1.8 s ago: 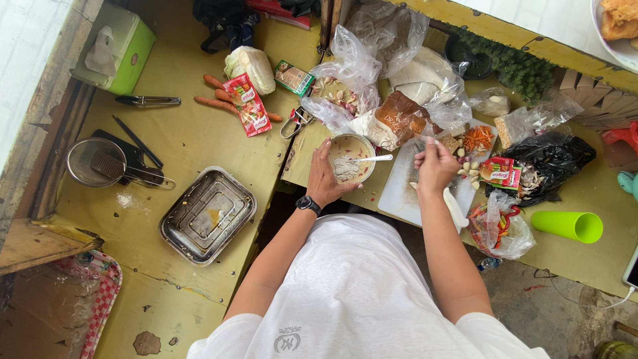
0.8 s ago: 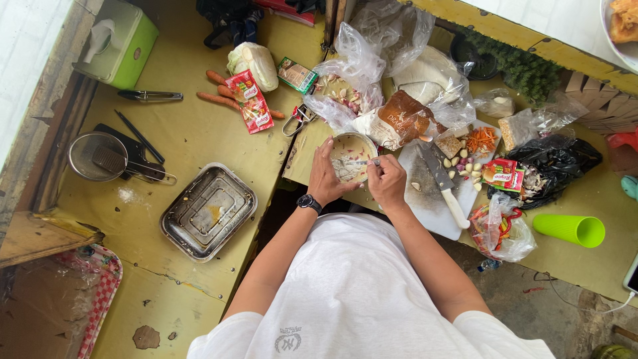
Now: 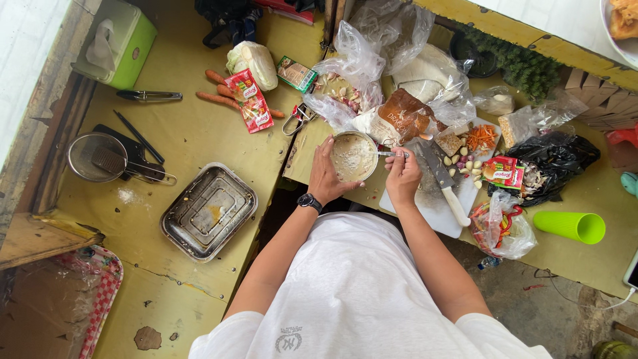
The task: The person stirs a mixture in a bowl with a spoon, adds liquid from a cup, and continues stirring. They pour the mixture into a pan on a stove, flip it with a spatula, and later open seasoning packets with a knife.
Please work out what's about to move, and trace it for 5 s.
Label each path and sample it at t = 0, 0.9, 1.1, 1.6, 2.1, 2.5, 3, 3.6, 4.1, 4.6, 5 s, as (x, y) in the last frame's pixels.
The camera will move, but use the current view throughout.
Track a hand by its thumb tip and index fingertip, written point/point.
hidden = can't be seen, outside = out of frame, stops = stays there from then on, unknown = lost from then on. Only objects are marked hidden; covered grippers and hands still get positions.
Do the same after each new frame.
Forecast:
white plastic spoon: (377, 154) (369, 151) (371, 164) (367, 164) (368, 158) (366, 158) (376, 151) (364, 148) (365, 153) (365, 162) (368, 162)
right hand: (399, 153)/(393, 151) (398, 152)/(390, 151) (388, 158)/(381, 160) (386, 157)/(377, 160) (392, 154)/(383, 155) (391, 154)/(383, 155) (397, 150)/(391, 150) (379, 151)/(372, 149) (380, 147)/(373, 150) (378, 152)/(371, 156) (381, 149)/(375, 155)

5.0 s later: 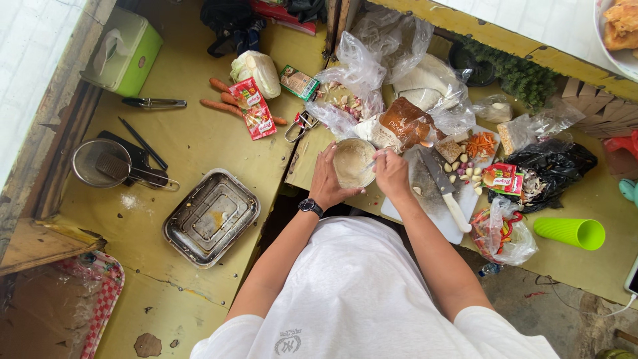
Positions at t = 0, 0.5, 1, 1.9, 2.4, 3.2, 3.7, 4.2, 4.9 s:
white plastic spoon: (368, 166) (374, 156) (362, 149) (353, 155) (366, 164) (358, 160) (371, 164) (376, 156) (353, 161)
right hand: (381, 153)/(374, 158) (395, 144)/(388, 147) (381, 146)/(372, 146) (365, 148)/(358, 151) (381, 151)/(375, 157) (370, 152)/(363, 156) (383, 151)/(377, 156) (392, 142)/(387, 145) (367, 149)/(362, 154)

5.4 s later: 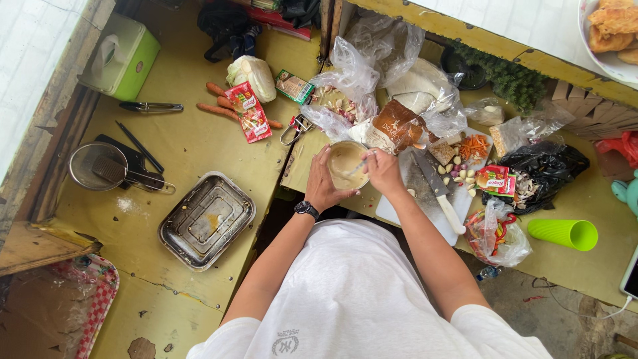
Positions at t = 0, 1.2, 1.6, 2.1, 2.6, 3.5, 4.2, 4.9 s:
white plastic spoon: (357, 168) (357, 149) (362, 148) (356, 148) (349, 151) (360, 147) (340, 171) (352, 158)
right hand: (369, 154)/(363, 159) (374, 147)/(367, 149) (378, 145)/(371, 146) (369, 148)/(363, 149) (364, 150)/(357, 151) (366, 145)/(364, 145) (339, 173)/(338, 170) (364, 168)/(356, 163)

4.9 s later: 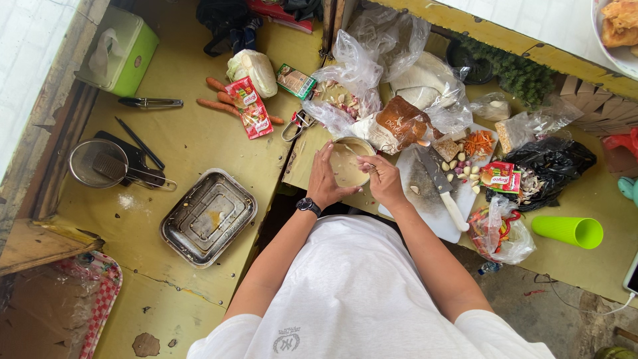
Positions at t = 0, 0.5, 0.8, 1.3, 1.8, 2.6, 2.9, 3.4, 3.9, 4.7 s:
white plastic spoon: (354, 154) (371, 154) (362, 166) (377, 146) (376, 152) (391, 165) stops
green plastic cup: (569, 230) (569, 230) (569, 230) (569, 230) (569, 230) (569, 230) (575, 229) (583, 227) (453, 191) (390, 175)
left hand: (359, 189)/(331, 145) (360, 190)/(331, 144) (359, 189)/(330, 144) (360, 190)/(331, 143) (360, 189)/(331, 141) (365, 194)/(346, 149) (379, 192)/(357, 154) (379, 191)/(355, 154) (374, 196)/(352, 155) (367, 204)/(359, 159)
right hand: (366, 164)/(358, 159) (389, 155)/(381, 153) (387, 162)/(377, 162) (415, 152)/(407, 149) (414, 154)/(403, 153) (512, 223)/(526, 230) (538, 225)/(578, 249) (542, 220)/(580, 225) (421, 198)/(454, 179) (377, 192)/(398, 168)

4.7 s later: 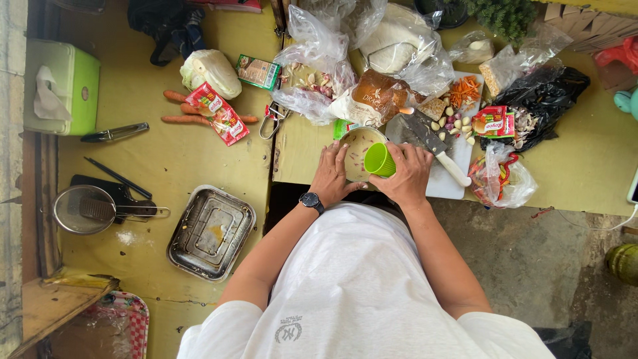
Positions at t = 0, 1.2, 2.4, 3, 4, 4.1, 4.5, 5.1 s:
green plastic cup: (380, 160) (379, 160) (562, 150) (557, 158) stops
red seasoning packet: (229, 127) (229, 127) (229, 127) (229, 127) (229, 127) (229, 127) (205, 141) (211, 145)
red seasoning packet: (205, 101) (205, 101) (205, 101) (205, 101) (205, 101) (205, 101) (183, 117) (213, 136)
opened red Royco packet: (493, 122) (493, 122) (493, 122) (496, 114) (484, 124) (482, 128) (473, 139) (481, 129)
left hand: (364, 186)/(344, 144) (365, 187)/(346, 143) (377, 160)/(337, 135) (379, 157)/(339, 139) (371, 172)/(329, 150) (348, 171)/(312, 155) (239, 150)/(206, 149) (210, 150)/(212, 149)
right hand: (372, 174)/(387, 145) (372, 175)/(385, 146) (546, 145)/(581, 152) (489, 131)/(504, 128) (483, 133)/(511, 127) (479, 135)/(510, 127) (448, 140)/(474, 135) (420, 158)/(440, 149)

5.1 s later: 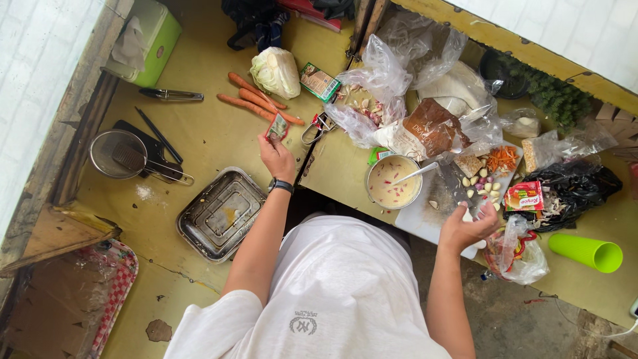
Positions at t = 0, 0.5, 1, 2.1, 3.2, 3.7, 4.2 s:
red seasoning packet: (276, 129) (355, 177) (376, 213) (325, 146) (307, 151) stops
red seasoning packet: (280, 122) (386, 184) (382, 217) (429, 187) (390, 205) (395, 208) (396, 235)
left hand: (273, 133)/(275, 133) (348, 170)/(351, 174) (372, 207)/(379, 195) (316, 139)/(315, 142) (392, 192)/(388, 189) (393, 198)/(391, 195) (392, 205)/(396, 207)
right hand: (463, 205)/(487, 203) (386, 192)/(393, 171) (382, 204)/(383, 203) (438, 187)/(438, 188) (399, 199)/(399, 195) (399, 203)/(401, 203) (399, 205)/(398, 214)

